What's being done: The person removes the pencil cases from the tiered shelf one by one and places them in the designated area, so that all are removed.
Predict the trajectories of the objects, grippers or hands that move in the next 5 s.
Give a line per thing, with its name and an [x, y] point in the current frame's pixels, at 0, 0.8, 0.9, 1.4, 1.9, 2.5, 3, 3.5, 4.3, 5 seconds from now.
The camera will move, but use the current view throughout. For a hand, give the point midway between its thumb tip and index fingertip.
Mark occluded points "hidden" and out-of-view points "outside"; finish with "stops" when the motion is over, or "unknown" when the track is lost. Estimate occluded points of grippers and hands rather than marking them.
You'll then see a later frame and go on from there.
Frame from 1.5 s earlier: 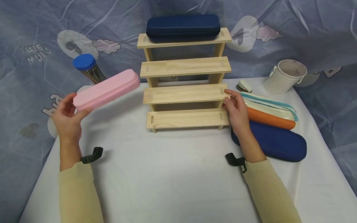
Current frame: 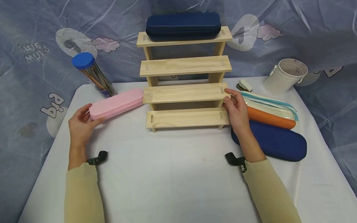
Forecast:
pink pencil case: [117, 104] [118, 105] [117, 105] [118, 105] [136, 105] stops
left hand: [101, 111] [101, 113] [101, 112] [101, 111] [98, 99] [102, 86] [107, 75] [115, 62] [134, 45] [147, 32]

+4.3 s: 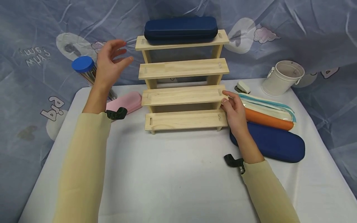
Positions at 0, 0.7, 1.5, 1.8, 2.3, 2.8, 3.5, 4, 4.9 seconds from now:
dark teal-blue hard pencil case: [181, 30] [181, 30] [181, 30] [181, 30] [178, 33] [169, 39] [159, 45] [150, 50] [136, 65]
left hand: [132, 49] [145, 35] [160, 28] [160, 31] [155, 34] [146, 38] [135, 48] [126, 55] [113, 71]

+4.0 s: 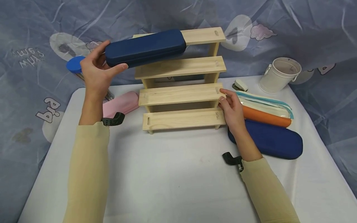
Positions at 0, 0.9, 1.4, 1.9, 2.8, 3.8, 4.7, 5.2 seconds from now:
dark teal-blue hard pencil case: [146, 48] [131, 64] [123, 74] [115, 83] [104, 96] [103, 113] [110, 123] [112, 123]
left hand: [121, 54] [108, 71] [101, 81] [92, 91] [81, 105] [82, 122] [91, 130] [96, 131]

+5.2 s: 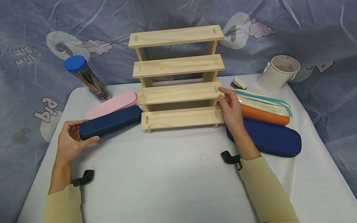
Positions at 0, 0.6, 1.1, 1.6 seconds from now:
left hand: [94, 130] [102, 133] [101, 134] [100, 135]

